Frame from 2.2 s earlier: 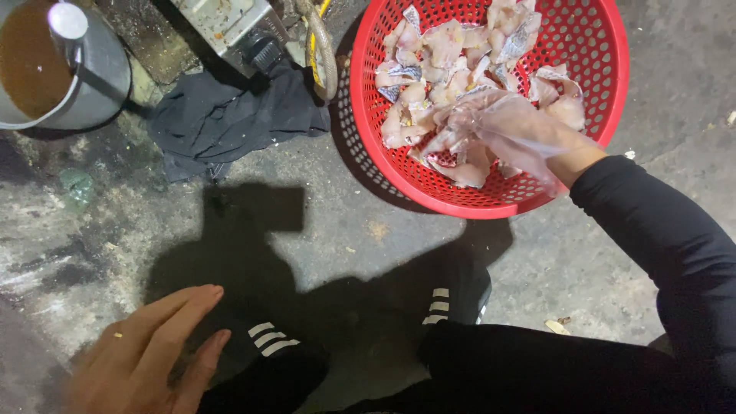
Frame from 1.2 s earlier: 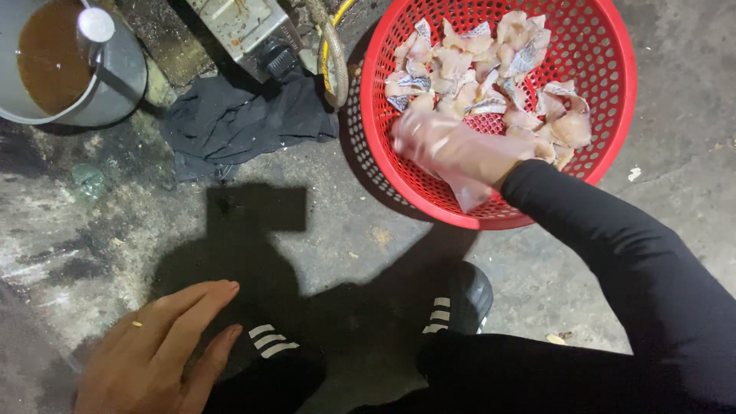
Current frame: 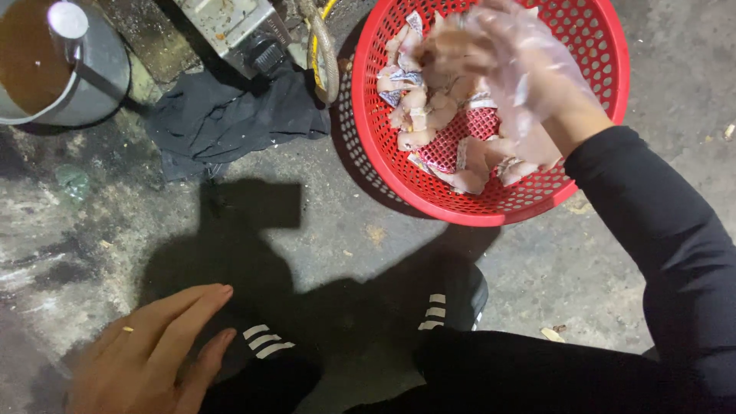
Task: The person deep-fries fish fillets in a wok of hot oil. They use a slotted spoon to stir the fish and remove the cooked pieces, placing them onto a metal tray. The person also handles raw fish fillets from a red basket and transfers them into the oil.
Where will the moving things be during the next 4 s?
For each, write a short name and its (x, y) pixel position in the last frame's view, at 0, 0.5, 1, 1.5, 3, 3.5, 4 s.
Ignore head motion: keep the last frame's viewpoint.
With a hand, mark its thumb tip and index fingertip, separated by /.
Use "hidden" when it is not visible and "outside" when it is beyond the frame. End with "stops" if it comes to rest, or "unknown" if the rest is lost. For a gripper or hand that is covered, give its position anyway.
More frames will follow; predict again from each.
raw fish fillet pieces: (462, 101) (478, 93) (475, 98) (476, 95) (475, 89) (478, 89) (481, 93)
left hand: (224, 330)/(222, 288) (227, 331)/(226, 286) (227, 330)/(228, 290) (226, 333)/(227, 296) (224, 341)/(228, 299) (225, 339)/(227, 297) (219, 353)/(220, 315)
right hand: (471, 29)/(469, 21) (413, 141)/(403, 134) (465, 153)/(450, 160) (413, 116)/(409, 116) (458, 134)/(440, 103) (466, 87)/(443, 85) (463, 128)/(462, 133)

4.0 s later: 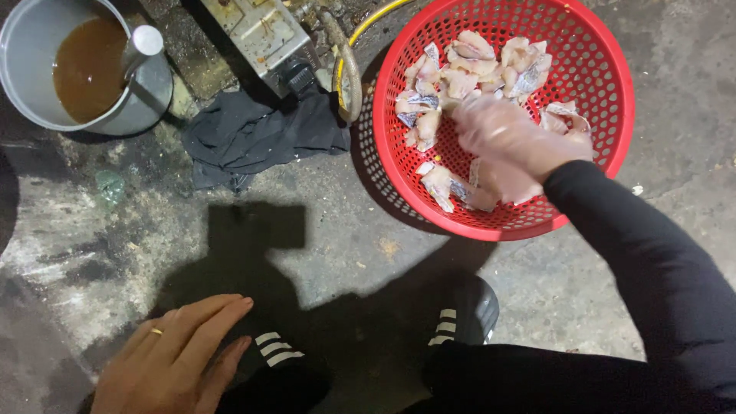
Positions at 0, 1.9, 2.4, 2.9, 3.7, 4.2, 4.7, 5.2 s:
left hand: (242, 335)/(247, 299) (250, 329)/(254, 293) (241, 335)/(243, 298) (250, 323)/(253, 288) stops
right hand: (472, 144)/(471, 148) (447, 168)/(454, 175) (459, 104)/(454, 109) (491, 94)/(483, 103) (503, 94)/(495, 95) (530, 69)/(522, 76) (498, 149)/(485, 158) (495, 121)/(510, 128)

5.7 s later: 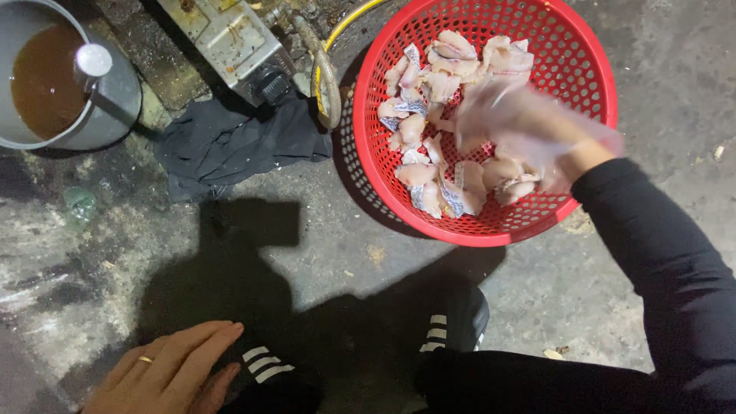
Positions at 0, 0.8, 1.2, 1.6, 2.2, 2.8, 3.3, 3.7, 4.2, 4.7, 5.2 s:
right hand: (473, 118)/(468, 123) (449, 160)/(450, 172) (403, 144)/(408, 137) (439, 145)/(440, 138) (445, 103)/(439, 88) (478, 42)/(461, 25) (456, 72)/(453, 51) (461, 139)/(443, 126) (394, 120)/(396, 125) (441, 141)/(424, 141) (444, 132)/(418, 119)

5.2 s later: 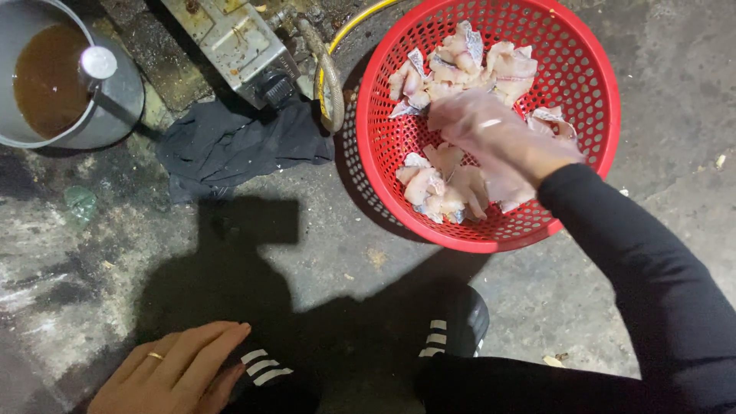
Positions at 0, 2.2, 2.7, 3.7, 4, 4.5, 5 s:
right hand: (450, 137)/(423, 124) (429, 145)/(423, 139) (459, 112)/(460, 104) (509, 56)/(503, 58) (488, 69)/(475, 75) (415, 86)/(405, 97) (493, 128)/(500, 128)

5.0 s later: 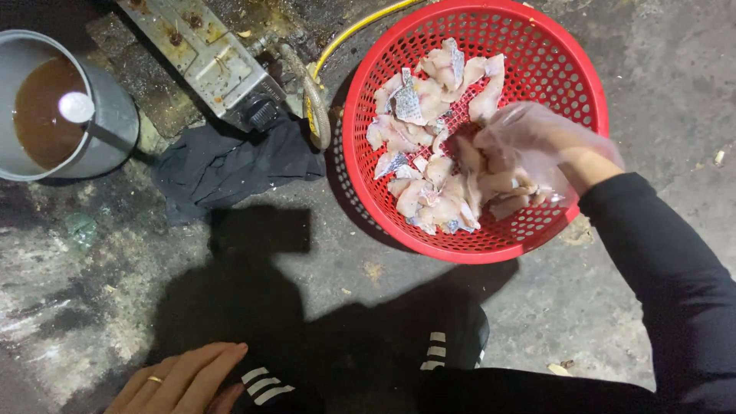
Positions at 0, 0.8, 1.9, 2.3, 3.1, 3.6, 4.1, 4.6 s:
metal slotted spoon: (76, 113) (76, 113) (76, 113) (76, 113) outside outside outside outside
raw fish fillet pieces: (454, 138) (451, 138) (452, 147) (401, 183) stops
left hand: (232, 377)/(240, 342) (234, 379)/(241, 341) (236, 375)/(237, 336) outside (285, 356)/(286, 344) (249, 330)/(267, 301) (262, 335)/(286, 300) (244, 325)/(260, 290)
right hand: (479, 136)/(486, 135) (500, 107)/(487, 96) (497, 105)/(508, 120) (179, 113)/(183, 74) (73, 174)/(62, 157) outside outside outside

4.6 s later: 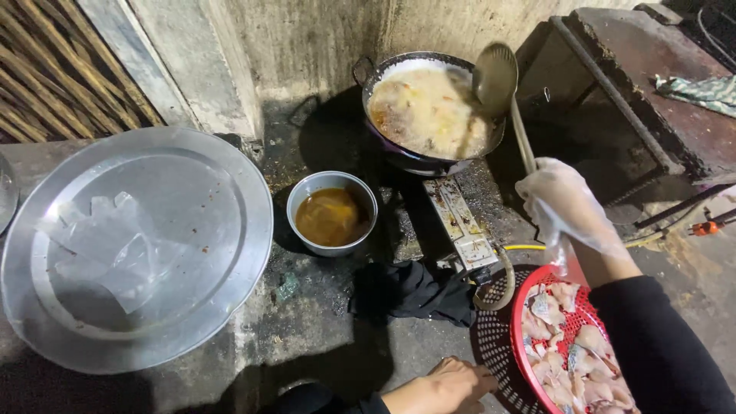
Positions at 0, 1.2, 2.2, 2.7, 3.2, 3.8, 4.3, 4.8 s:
metal slotted spoon: (514, 118) (493, 133) (516, 121) (465, 163) (497, 137) (472, 104) (475, 131) (505, 133)
golden fried fish pieces: (428, 109) (441, 91) (419, 109) (420, 107) (436, 99) (417, 100) stops
right hand: (519, 210)/(533, 190) (511, 197)/(516, 196) (519, 179)/(530, 167) (490, 204)/(494, 189) (522, 205)/(517, 198) (483, 186)/(482, 156) (504, 202)/(485, 184) (523, 193)/(524, 174)

